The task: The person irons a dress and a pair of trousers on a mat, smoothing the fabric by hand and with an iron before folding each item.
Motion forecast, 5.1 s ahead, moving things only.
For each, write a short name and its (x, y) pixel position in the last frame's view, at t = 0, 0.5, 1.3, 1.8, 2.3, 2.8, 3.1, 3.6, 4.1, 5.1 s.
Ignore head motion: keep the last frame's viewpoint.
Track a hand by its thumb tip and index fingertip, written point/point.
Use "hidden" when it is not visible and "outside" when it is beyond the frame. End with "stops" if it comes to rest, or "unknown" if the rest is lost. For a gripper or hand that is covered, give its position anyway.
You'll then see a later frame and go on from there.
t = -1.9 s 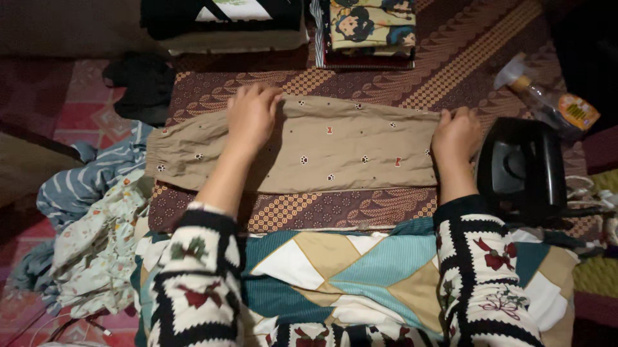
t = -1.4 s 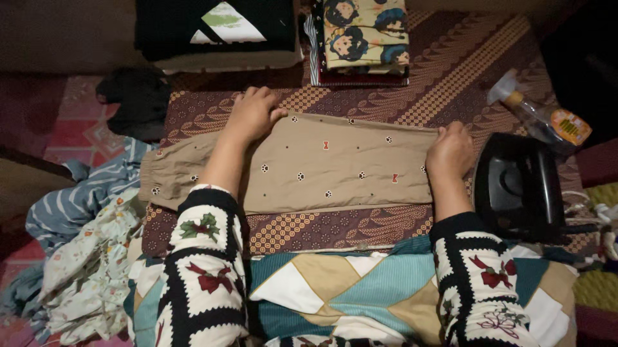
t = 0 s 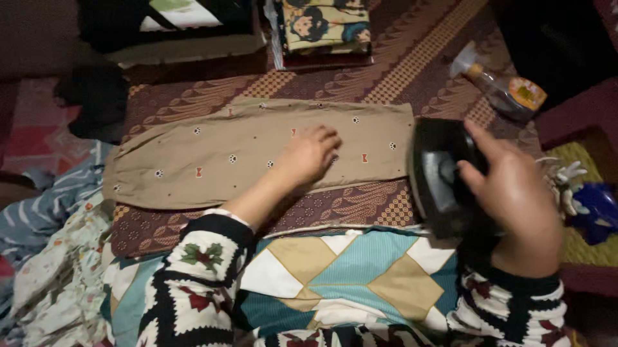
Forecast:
tan paw-print trousers: (266, 154) (266, 154) (266, 154) (266, 154) (266, 154) (280, 154) (257, 157) (261, 160) (256, 156) (243, 167)
black clothes iron: (452, 178) (409, 142) (396, 128) (389, 143) (393, 159) (273, 195) (311, 184) (266, 200) (254, 196) (337, 170)
left hand: (332, 154)/(334, 144) (292, 141)/(279, 110) (274, 141)/(256, 108) (321, 192)/(318, 186) (314, 200)/(318, 195) (147, 186)/(136, 189) (124, 183)/(115, 199) (112, 187)/(111, 196) (110, 186)/(112, 194) (112, 162)/(96, 169)
right hand: (463, 169)/(473, 124) (411, 128)/(417, 90) (399, 120)/(391, 81) (394, 137)/(383, 104) (406, 158)/(388, 130) (271, 198)/(257, 177) (311, 186)/(295, 162) (257, 200)/(245, 180) (240, 198)/(224, 172) (334, 170)/(326, 148)

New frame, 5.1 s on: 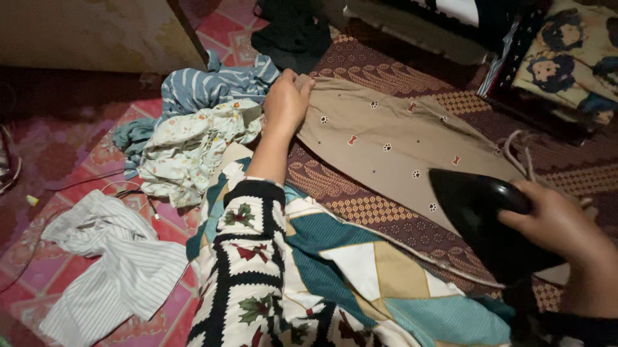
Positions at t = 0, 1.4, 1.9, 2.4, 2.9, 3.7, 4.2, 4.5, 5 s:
tan paw-print trousers: (425, 159) (441, 170) stops
black clothes iron: (492, 217) (502, 203) (400, 125) (380, 118) (536, 214) (522, 196) (489, 168) (458, 145) (559, 240)
left hand: (314, 83)/(296, 80) (333, 98)/(331, 92) (346, 121)/(331, 87) (329, 108)/(322, 82) (332, 109)/(326, 82) (335, 108)/(329, 79) stops
right hand: (505, 218)/(509, 192) (514, 203)/(520, 180) (404, 112)/(409, 94) (383, 105)/(391, 81) (543, 207)/(555, 183) (532, 185)/(543, 155) (496, 156)/(506, 136) (464, 134)/(471, 110) (575, 235)/(599, 212)

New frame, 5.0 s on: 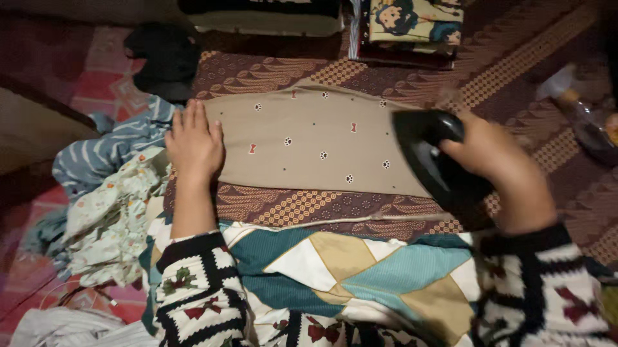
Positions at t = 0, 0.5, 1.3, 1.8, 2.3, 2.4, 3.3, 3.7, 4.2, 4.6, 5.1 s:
black clothes iron: (439, 156) (430, 115) (496, 144) (521, 162) (440, 182) (376, 167) (150, 172) (164, 164) (235, 151) (295, 143) (439, 167)
left hand: (217, 123)/(198, 101) (214, 121)/(196, 99) (214, 121)/(196, 98) (214, 121)/(195, 98) (173, 117)/(160, 103) (163, 123)/(157, 122) (165, 127)/(170, 131) (154, 125)/(163, 124) (192, 130)/(175, 130) stops
right hand: (446, 147)/(456, 121) (422, 98)/(422, 56) (489, 128)/(501, 89) (520, 148)/(543, 113) (454, 180)/(436, 142) (404, 154)/(389, 118) (196, 129)/(172, 91) (197, 128)/(186, 102) (301, 123)/(289, 97) (332, 112)/(322, 85) (440, 140)/(437, 106)

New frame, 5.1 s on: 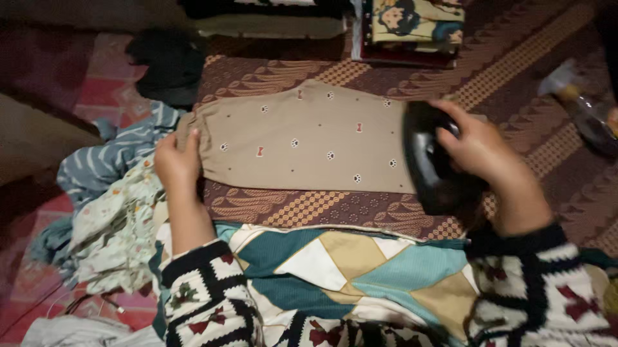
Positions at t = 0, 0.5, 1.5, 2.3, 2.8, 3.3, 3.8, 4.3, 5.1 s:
tan paw-print trousers: (333, 140) (331, 137) (384, 141) (399, 140) (432, 75) outside (386, 140) (363, 123) (355, 126)
black clothes iron: (441, 156) (514, 146) (579, 152) outside stops
left hand: (196, 133)/(179, 135) (193, 131)/(177, 132) (363, 158)/(350, 121) (311, 132)/(282, 98) outside outside (340, 173)/(328, 164) (329, 80)/(300, 60) (299, 74)/(294, 72)
right hand: (440, 136)/(436, 103) (514, 122)/(520, 93) (564, 174)/outside (355, 139)/(339, 112) outside outside (435, 167)/(430, 146) (398, 80)/(418, 61) (586, 174)/outside

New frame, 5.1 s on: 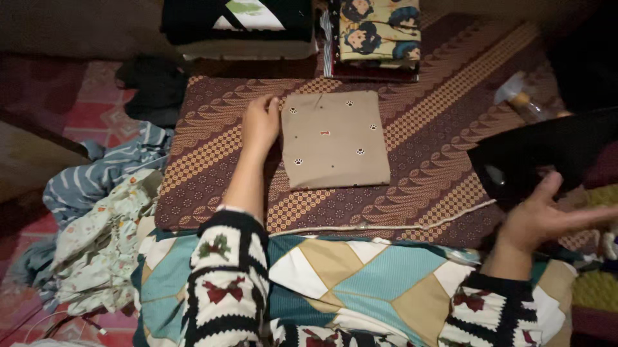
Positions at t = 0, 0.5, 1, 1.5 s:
black clothes iron: (536, 156) (388, 153) (329, 131) (328, 127)
left hand: (276, 97)/(271, 94) (294, 91)/(283, 100) (288, 94)/(281, 102) (287, 96)/(278, 103)
right hand: (542, 184)/(601, 195) (402, 139)/(407, 97) (330, 108)/(329, 79) (325, 101)/(322, 74)

